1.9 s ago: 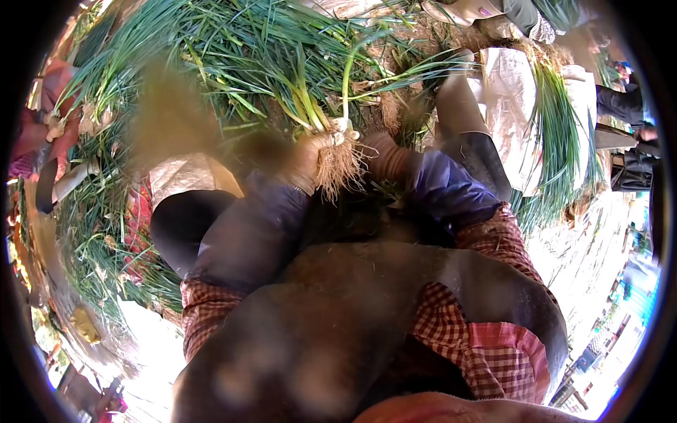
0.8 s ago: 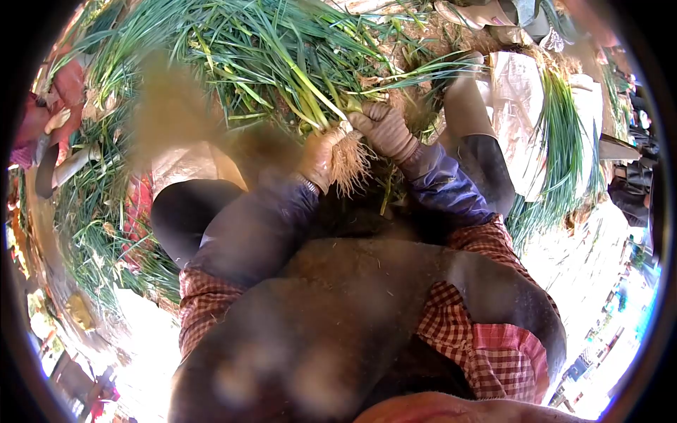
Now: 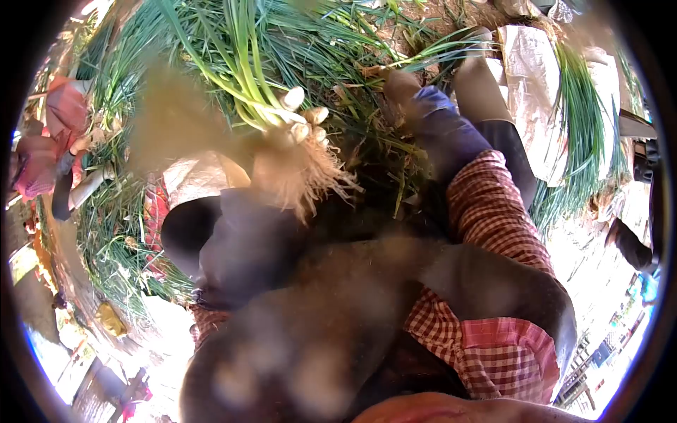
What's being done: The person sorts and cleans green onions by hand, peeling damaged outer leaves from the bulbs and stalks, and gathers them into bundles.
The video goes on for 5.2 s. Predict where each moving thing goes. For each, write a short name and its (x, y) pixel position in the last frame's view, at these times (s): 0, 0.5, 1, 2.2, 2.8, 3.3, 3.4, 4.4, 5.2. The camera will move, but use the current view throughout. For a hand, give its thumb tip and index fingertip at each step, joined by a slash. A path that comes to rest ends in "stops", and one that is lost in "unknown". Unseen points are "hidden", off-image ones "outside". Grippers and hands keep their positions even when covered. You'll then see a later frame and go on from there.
bunch of peeled green onions: (257, 100) (276, 103) (269, 112) (306, 102) (291, 99) (288, 103) (291, 105) (314, 109) (317, 108)
green onion: hidden hidden (371, 37) (367, 47) (363, 63) (360, 73) (364, 75) (341, 79) (329, 84)
left hand: (297, 135)/(307, 109) (322, 127)/(324, 105) (312, 132)/(318, 108) (345, 132)/(352, 115) (345, 129)/(344, 119) (331, 129)/(338, 116) (339, 132)/(348, 117) (350, 137)/(351, 128) (346, 127)/(352, 119)
right hand: (385, 94)/(383, 82) (375, 101)/(378, 92) (376, 72)/(367, 80) (356, 90)/(364, 94) (359, 96)/(362, 95) (368, 146)/(361, 155) (370, 109)/(361, 125) (347, 130)/(342, 119) (353, 101)/(368, 82)

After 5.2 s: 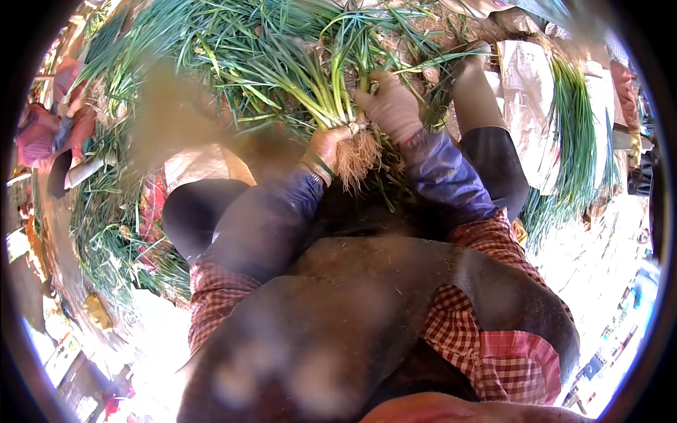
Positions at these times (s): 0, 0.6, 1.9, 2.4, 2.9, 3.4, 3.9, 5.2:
bunch of peeled green onions: (326, 104) (325, 99) (315, 99) (327, 99) (325, 98) (318, 96) (331, 104) (256, 72)
left hand: (352, 124)/(357, 117) (346, 119)/(352, 111) (343, 118)/(350, 112) (353, 122)/(361, 113) (340, 119)/(360, 112) (338, 114)/(356, 113) (348, 132)/(360, 126) (293, 95)/(315, 67)
right hand: (360, 99)/(374, 83) (369, 103)/(367, 104) (426, 69)/(416, 72) (389, 90)/(383, 88) (356, 111)/(348, 97) (374, 131)/(370, 131) (360, 102)/(353, 105) (378, 99)/(384, 107)

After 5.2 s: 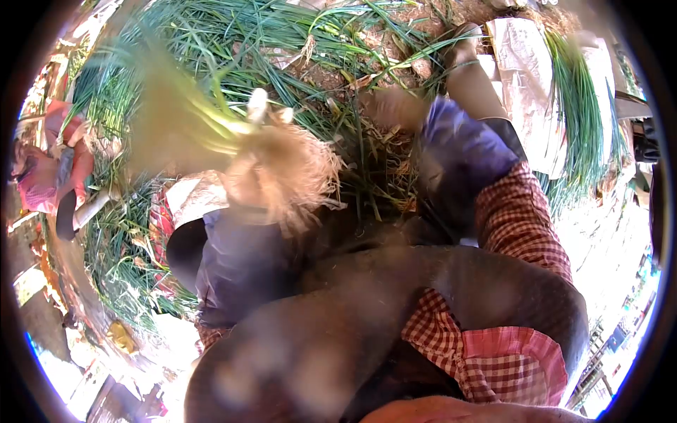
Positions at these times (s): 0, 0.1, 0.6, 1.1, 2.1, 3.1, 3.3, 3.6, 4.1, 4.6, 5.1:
bunch of peeled green onions: (217, 122) (238, 111) (298, 116) (287, 128) (293, 127) (295, 132) (298, 134) (310, 131) (296, 132) (272, 136) (294, 132)
green onion: hidden hidden hidden (397, 42) (351, 72) (339, 93) (338, 95) hidden hidden hidden hidden
left hand: (259, 141)/(281, 99) (289, 143)/(298, 94) (323, 145)/(346, 124) (334, 159)/(351, 134) (340, 150)/(353, 126) (345, 157)/(349, 134) (345, 155)/(347, 133) (364, 168)/(367, 148) (352, 161)/(355, 143) (320, 146)/(324, 126) (338, 155)/(353, 135)
right hand: (367, 105)/(375, 112) (372, 78)/(381, 84) (398, 67)/(391, 58) (393, 88)/(394, 81) (356, 107)/(344, 98) (365, 140)/(361, 140) (396, 170)/(396, 167) (343, 101)/(357, 95) (335, 107)/(345, 107) (382, 188)/(371, 175) (347, 122)/(333, 153)

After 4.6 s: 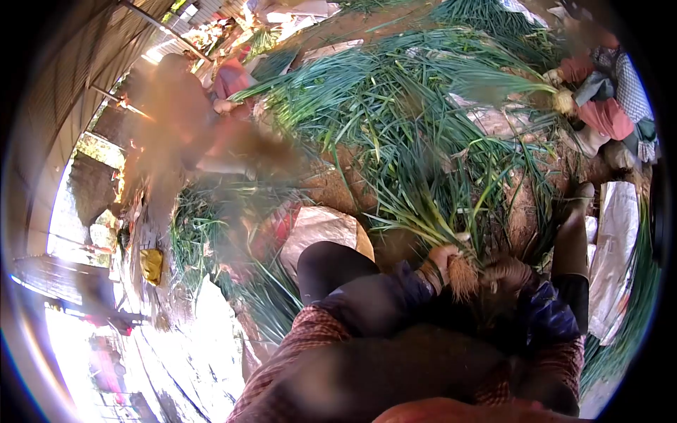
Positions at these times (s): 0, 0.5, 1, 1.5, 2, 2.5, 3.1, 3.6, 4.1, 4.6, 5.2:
bunch of peeled green onions: (432, 222) (449, 228) (462, 231) (461, 236) (451, 226) (456, 233) (456, 230) (455, 221) (440, 204) (450, 215) (453, 224)
green onion: hidden hidden hidden hidden hidden hidden hidden hidden hidden (486, 170) (479, 200)
left hand: (460, 247)/(468, 234) (470, 259)/(484, 250) (473, 262)/(484, 255) (476, 265)/(486, 260) (466, 248)/(477, 242) (466, 264)/(476, 253) (467, 256)/(479, 252) (461, 255)/(477, 253) (453, 231)/(463, 222) (469, 249)/(476, 231) (470, 248)/(479, 234)
right hand: (487, 295)/(484, 283) (489, 238)/(469, 255) (476, 258)/(472, 233) (489, 232)/(490, 236) (488, 249)/(484, 253) (488, 243)/(474, 255) (480, 247)/(481, 250) (502, 264)/(501, 256) (473, 228)/(473, 226) (497, 203)/(501, 202) (478, 227)/(464, 231)

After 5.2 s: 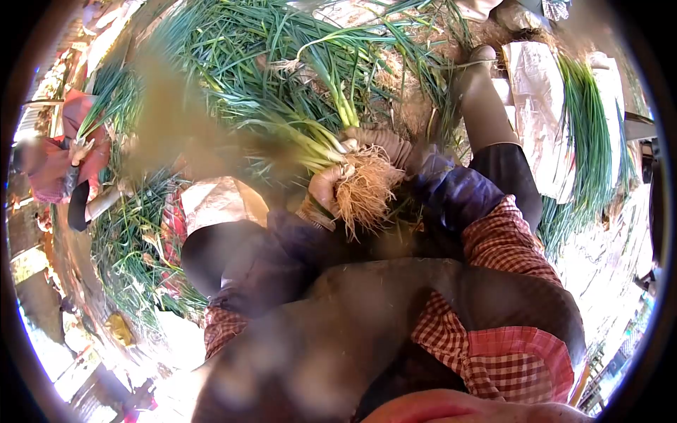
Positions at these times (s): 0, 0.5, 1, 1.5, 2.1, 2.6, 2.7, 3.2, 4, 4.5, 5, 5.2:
bunch of peeled green onions: (315, 144) (310, 133) (311, 137) (312, 140) (311, 142) (313, 142) (316, 142) (332, 142) (287, 147) (259, 145) (288, 136) (299, 144)
bunch of unpeeled green onions: hidden hidden hidden hidden hidden (322, 37) (322, 37) (322, 37) (389, 59) (355, 53) (354, 72) (363, 99)
green onion: (341, 100) (341, 109) (346, 111) (345, 109) (346, 108) (342, 111) (342, 115) hidden hidden hidden hidden hidden
left hand: (349, 163)/(354, 141) (341, 156)/(358, 145) (345, 159)/(356, 146) (345, 163)/(352, 148) (338, 155)/(349, 138) (352, 168)/(360, 152) (347, 164)/(351, 148) (337, 178)/(354, 168) (303, 313)/(324, 287) (323, 221)/(348, 204) (346, 204)/(370, 189) (347, 203)/(374, 183)
right hand: (350, 132)/(338, 142) (364, 141)/(361, 137) (400, 181)/(402, 180) (361, 93)/(357, 100) (422, 101)/(410, 97) (370, 123)/(364, 115) (355, 142)/(354, 135) (378, 98)/(373, 84) (424, 122)/(429, 111) (365, 79)/(373, 57) (360, 91)/(374, 70) (392, 115)/(398, 90)

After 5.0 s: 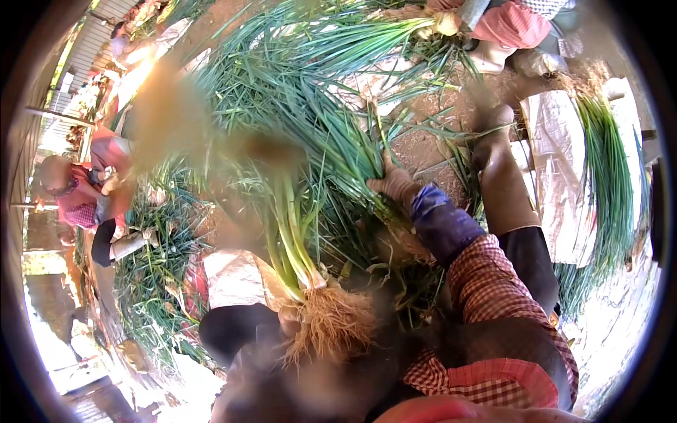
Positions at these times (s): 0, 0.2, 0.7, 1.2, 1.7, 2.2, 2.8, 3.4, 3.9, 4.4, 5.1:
bunch of peeled green onions: (291, 252) (299, 266) (317, 283) (302, 275) (315, 271) (314, 270) (313, 270) (309, 262) (330, 269) (308, 282) (296, 278)
bunch of unpeeled green onions: (362, 169) (359, 221) stops
left hand: (342, 322)/(368, 302) (341, 324)/(371, 301) (334, 309)/(356, 298) (314, 313)/(338, 298) (322, 317)/(356, 294) (332, 311)/(357, 286) (324, 307)/(349, 289) (327, 305)/(352, 279) (358, 308)/(365, 288) (346, 322)/(359, 301) (318, 318)/(344, 290)
right hand: (373, 178)/(388, 151) (406, 203)/(413, 173) (336, 271)/(337, 265) (376, 273)/(378, 265) (430, 228)/(436, 225) (362, 275)/(361, 269) (350, 249)/(336, 253) (370, 256)/(362, 251) (383, 242)/(382, 244) (371, 280)/(362, 275) (366, 242)/(351, 216)

